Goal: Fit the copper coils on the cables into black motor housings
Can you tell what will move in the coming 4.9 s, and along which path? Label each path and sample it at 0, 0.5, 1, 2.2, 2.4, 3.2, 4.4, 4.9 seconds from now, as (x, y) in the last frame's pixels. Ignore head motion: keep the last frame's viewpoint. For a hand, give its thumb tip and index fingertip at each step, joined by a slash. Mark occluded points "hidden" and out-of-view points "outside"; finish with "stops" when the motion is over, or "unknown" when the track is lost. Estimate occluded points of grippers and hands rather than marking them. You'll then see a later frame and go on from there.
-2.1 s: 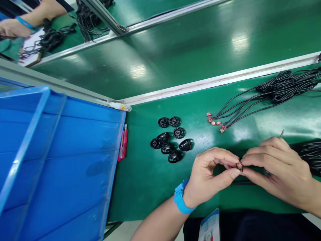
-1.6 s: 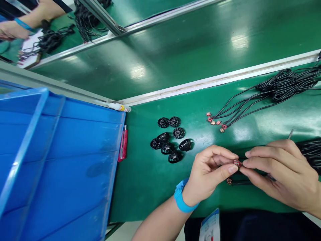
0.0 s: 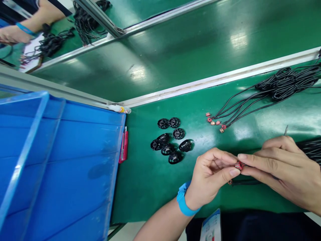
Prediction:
red copper coil on black cable: (239, 165) (242, 168) (296, 129) (249, 149) (242, 148) hidden hidden hidden
black motor housing: (186, 146) (186, 146) (186, 146) (216, 145) (220, 146) (230, 154) (232, 150) (232, 150)
thin dark-handled screwdriver: (283, 149) (277, 153) (306, 133) (278, 151) (276, 146) (272, 147) hidden (261, 151)
left hand: (242, 174)/(233, 168) (244, 176)/(243, 170) (191, 149)/(188, 142) (221, 150)/(223, 139) (223, 154)/(227, 137) (232, 161)/(236, 136) (234, 157)/(237, 158) (233, 157)/(237, 157)
right hand: (247, 163)/(241, 157) (247, 164)/(248, 169) (293, 127)/(283, 137) (254, 148)/(250, 149) (245, 149)/(244, 148) (244, 160)/(236, 155) unknown

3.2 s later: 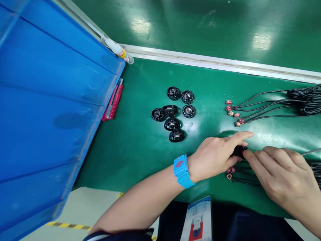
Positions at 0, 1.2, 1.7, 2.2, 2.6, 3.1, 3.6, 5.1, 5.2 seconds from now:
black motor housing: (239, 151) (244, 147) (243, 145) (244, 145) (243, 146) (243, 148) (246, 150) (242, 131) (242, 131)
thin dark-handled screwdriver: (296, 157) hidden (283, 158) (281, 159) (279, 160) (277, 159) (281, 159) outside outside
left hand: (235, 158)/(252, 135) (243, 155)/(245, 157) (242, 155)/(246, 156) (245, 155)/(247, 145) (246, 156)/(245, 146) (245, 155)/(245, 146) (251, 155)/(248, 144) (229, 161)/(229, 156) (234, 159)/(233, 156)

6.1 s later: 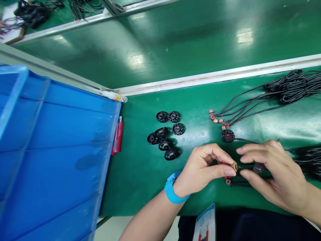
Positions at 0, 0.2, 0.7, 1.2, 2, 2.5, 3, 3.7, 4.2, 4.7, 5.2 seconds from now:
copper coil on black cable: (234, 167) (234, 167) (253, 166) outside (239, 168) (239, 168) (239, 170) (240, 169) (240, 171) (238, 167) (243, 171)
black motor housing: (179, 129) (179, 129) (179, 129) (199, 132) (212, 143) (222, 152) stops
thin dark-handled screwdriver: (263, 161) (267, 163) (282, 164) (279, 164) (273, 166) (278, 170) (278, 170) (277, 170) (277, 170) (284, 169) (282, 171)
left hand: (241, 177)/(229, 168) (242, 179)/(227, 166) (209, 145)/(202, 134) (204, 144)/(209, 139) (248, 179)/(243, 171) (240, 173)/(241, 170) (242, 174)/(240, 170) (244, 176)/(241, 172) (242, 175)/(242, 171) (240, 170)/(239, 167) (247, 183)/(242, 166)
right hand: (244, 171)/(242, 162) (241, 169)/(237, 159) (258, 165)/(256, 167) (319, 126)/(310, 145) (246, 169)/(244, 166) (244, 169)/(244, 166) (245, 170)/(243, 168) (245, 170)/(244, 168) (245, 169)/(244, 169) (251, 170)/(243, 167) (254, 168)/(250, 172)

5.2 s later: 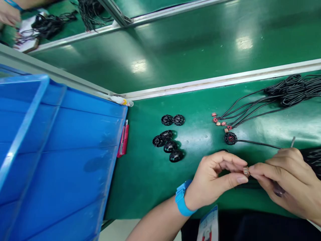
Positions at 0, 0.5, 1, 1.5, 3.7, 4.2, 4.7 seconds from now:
copper coil on black cable: (246, 171) (239, 163) (237, 161) (236, 159) hidden hidden (232, 144)
black motor housing: (225, 153) (225, 153) (230, 158) (234, 158) (232, 152) (233, 153) (231, 144)
thin dark-handled screwdriver: (284, 171) (275, 163) (276, 160) (276, 161) hidden (269, 164) (275, 164)
left hand: (251, 183)/(246, 167) (222, 169)/(223, 151) (231, 167)/(236, 151) (240, 165)/(237, 154) (238, 161)/(233, 158) (238, 162)/(233, 158) (235, 161)/(229, 155)
right hand: (258, 169)/(253, 172) (246, 163)/(245, 162) (246, 163)/(244, 161) (247, 164)/(242, 159) unknown

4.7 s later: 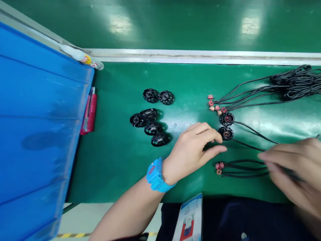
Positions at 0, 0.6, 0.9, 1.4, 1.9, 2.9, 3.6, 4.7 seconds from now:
red copper coil on black cable: (222, 165) (231, 153) (237, 157) (239, 163) (240, 163) (241, 163) (263, 159) (271, 166)
black motor housing: (167, 98) (167, 98) (167, 98) (167, 98) (167, 98) (167, 98) (167, 98) (217, 151)
thin dark-handled screwdriver: (268, 159) (274, 160) (278, 160) (287, 171) (284, 166) (283, 161) (294, 163) (303, 166)
left hand: (226, 152)/(220, 145) (226, 180)/(218, 164) (239, 171)/(235, 153) (246, 175)/(234, 162) (246, 174)/(230, 162) (244, 174)/(233, 164) (217, 143)/(217, 126) (211, 161)/(215, 143)

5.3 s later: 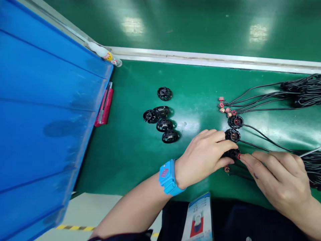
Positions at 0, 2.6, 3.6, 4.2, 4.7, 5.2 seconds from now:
red copper coil on black cable: (239, 156) hidden (243, 142) stops
red copper coil on black cable: (225, 164) (225, 164) (225, 164) (226, 156) (240, 164) (243, 166)
black motor housing: (233, 154) (236, 152) (242, 142) stops
thin dark-handled screwdriver: (293, 159) (276, 166) (293, 179) (305, 188) (286, 171) (287, 175)
left hand: (233, 163)/(235, 148) (237, 160)/(238, 150) (231, 154)/(229, 148) (225, 160)/(228, 154) (240, 169)/(243, 165) (245, 175)/(244, 164)
right hand: (250, 163)/(243, 158) (264, 171)/(254, 162) unknown

